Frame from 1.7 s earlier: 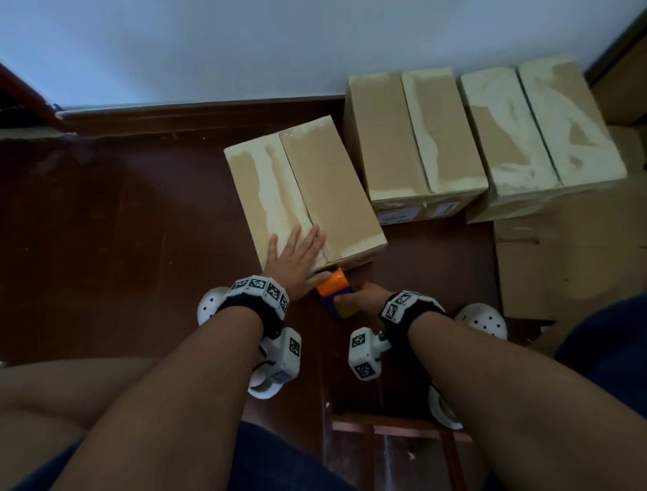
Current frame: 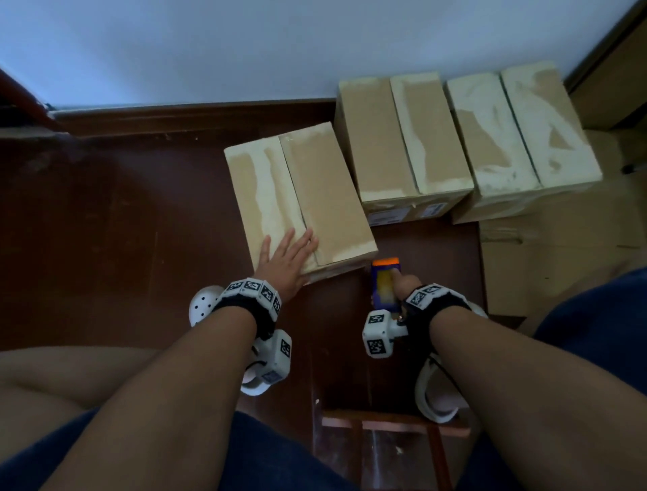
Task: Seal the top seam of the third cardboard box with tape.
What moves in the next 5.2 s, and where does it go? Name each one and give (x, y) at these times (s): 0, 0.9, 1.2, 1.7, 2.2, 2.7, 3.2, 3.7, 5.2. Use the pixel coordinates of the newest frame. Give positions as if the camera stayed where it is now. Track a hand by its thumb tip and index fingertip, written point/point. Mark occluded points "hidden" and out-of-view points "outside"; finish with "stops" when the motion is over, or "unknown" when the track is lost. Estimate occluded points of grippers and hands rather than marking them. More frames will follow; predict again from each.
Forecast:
orange and blue tape dispenser: (385, 283) (362, 216) (362, 214) (358, 244) (370, 273) (361, 265) (360, 263) (347, 262) (340, 254)
left hand: (311, 275)/(318, 236) (321, 263)/(332, 260) (295, 267)/(301, 267) (304, 226)/(309, 224) (320, 232)/(329, 236) (331, 240)/(333, 247) (315, 239)/(322, 245) (255, 247)/(263, 251) (249, 273)/(245, 267)
right hand: (395, 271)/(400, 284) (363, 229)/(376, 214) (361, 229)/(373, 217) (368, 246)/(376, 247) (368, 261)/(396, 283) (357, 260)/(373, 272) (353, 261)/(382, 269) (336, 263)/(371, 262) (337, 257)/(365, 255)

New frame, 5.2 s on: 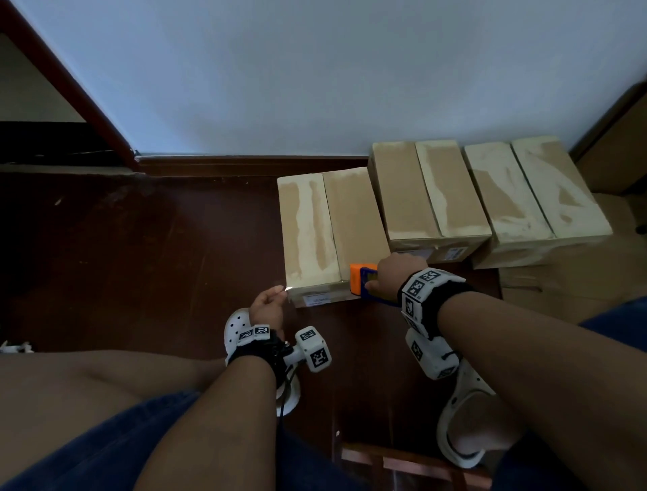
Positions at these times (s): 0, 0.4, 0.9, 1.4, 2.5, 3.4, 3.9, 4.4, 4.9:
orange and blue tape dispenser: (370, 280) (366, 280) (362, 278) stops
left hand: (286, 294)/(283, 289) (286, 294)/(283, 289) (287, 293)/(284, 287) (280, 289)/(266, 290) (331, 287)/(322, 273) (332, 284)/(326, 275) (251, 289)/(251, 284) (284, 293)/(283, 293) (282, 282)/(283, 285)
right hand: (368, 282)/(393, 283) (367, 280)/(386, 281) (361, 273)/(377, 278) stops

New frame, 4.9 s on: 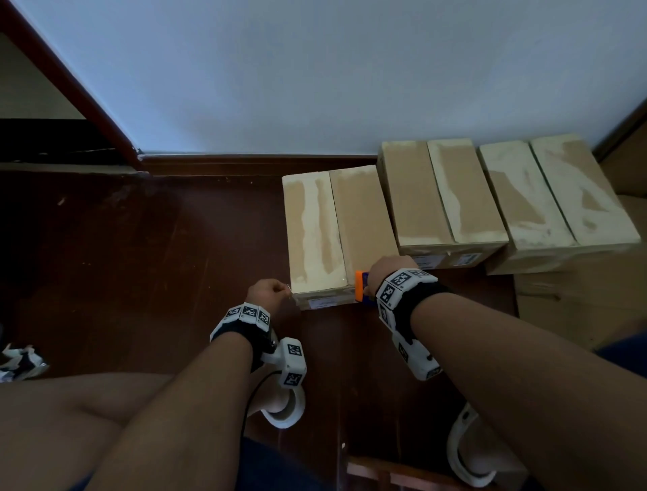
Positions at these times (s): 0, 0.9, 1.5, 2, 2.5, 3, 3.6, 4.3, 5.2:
orange and blue tape dispenser: (366, 285) (368, 284) (368, 287) (367, 286) (365, 285) (365, 283) (373, 284) (388, 286) (406, 284)
left hand: (287, 290)/(288, 292) (278, 275)/(286, 282) (292, 279)/(295, 287) (292, 294)/(286, 297) (294, 289)/(286, 286) (293, 287)/(286, 282) (338, 275)/(334, 274) (332, 273)/(331, 267) (333, 272)/(331, 269)
right hand: (371, 281)/(385, 288) (374, 282)/(388, 287) (373, 283)/(388, 291) (371, 280)/(385, 288) (369, 277)/(375, 280) (364, 277)/(375, 272) (370, 284)/(389, 285) (384, 287)/(413, 290) (403, 288)/(430, 285)

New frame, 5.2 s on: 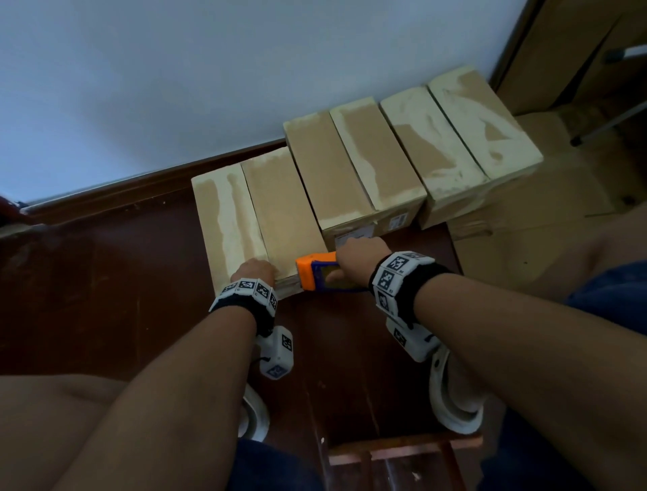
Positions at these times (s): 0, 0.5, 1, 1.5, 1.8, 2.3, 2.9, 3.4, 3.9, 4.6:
orange and blue tape dispenser: (330, 272) (369, 255) (367, 248) (350, 251) (344, 270) (362, 245) (262, 206) stops
left hand: (262, 278)/(261, 274) (261, 282)/(262, 277) (260, 281)/(263, 278) (263, 278)/(266, 275) (263, 276)/(264, 275) (266, 286)/(267, 275) (247, 273)/(241, 275) (303, 275)/(288, 271) (301, 278)/(296, 261) (306, 276)/(296, 261)
right hand: (326, 278)/(353, 266) (366, 262)/(394, 257) (370, 248)/(385, 256) (348, 245)/(362, 255) (348, 265)/(361, 274) (353, 234)/(379, 250) (270, 215)/(274, 201) (311, 266)/(311, 261) (311, 267)/(305, 256) (322, 255)/(332, 264)

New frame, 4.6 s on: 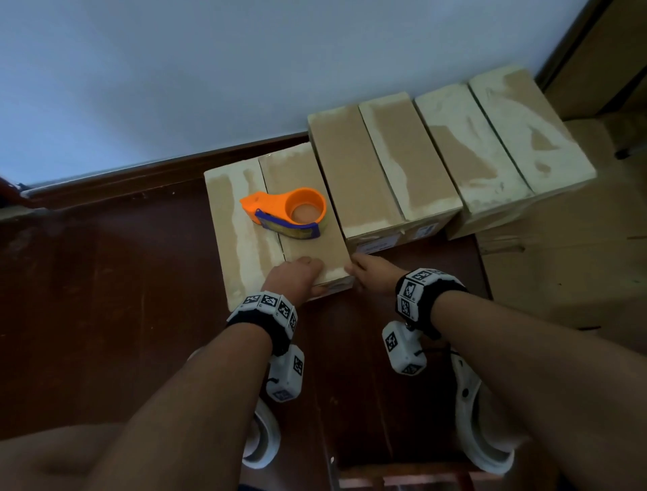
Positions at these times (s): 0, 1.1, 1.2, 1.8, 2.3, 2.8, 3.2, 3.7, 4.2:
cardboard box: (276, 225) (276, 225) (276, 225) (277, 228) (247, 244) (240, 243) (248, 246) (238, 289) (241, 280)
orange and blue tape dispenser: (285, 212) (285, 212) (285, 212) (285, 212) (285, 212) (246, 235) (285, 246) (324, 262) (363, 265)
left hand: (325, 287)/(315, 270) (324, 287)/(313, 272) (325, 288)/(312, 273) (323, 292)/(310, 278) (241, 308)/(243, 300) (277, 283)/(234, 252) (280, 299)/(232, 259) (217, 297)/(222, 265) (303, 334)/(299, 268)
right hand: (344, 266)/(354, 275) (372, 275)/(356, 272) (370, 274)/(355, 271) (374, 270)/(361, 275) (323, 252)/(307, 249) (263, 280)/(244, 265) (284, 281)/(295, 270) (317, 262)/(338, 271) (363, 277)/(373, 272)

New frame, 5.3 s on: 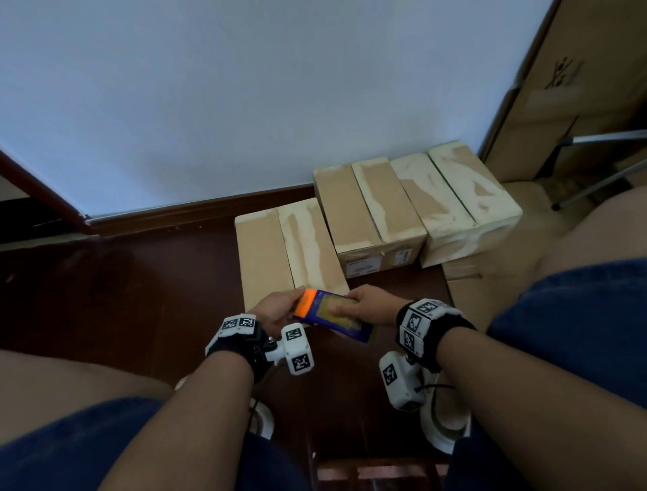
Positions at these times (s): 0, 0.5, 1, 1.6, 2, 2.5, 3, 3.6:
orange and blue tape dispenser: (333, 313) (327, 318) (321, 328) (316, 321) (319, 314) (311, 316) (312, 316) (301, 315)
right hand: (327, 307)/(342, 314) (320, 311)/(333, 317) (313, 325)/(328, 324) (306, 320)/(322, 316) (309, 317)/(329, 312) (305, 322)/(322, 313) (304, 320)/(327, 314) (296, 313)/(309, 313)

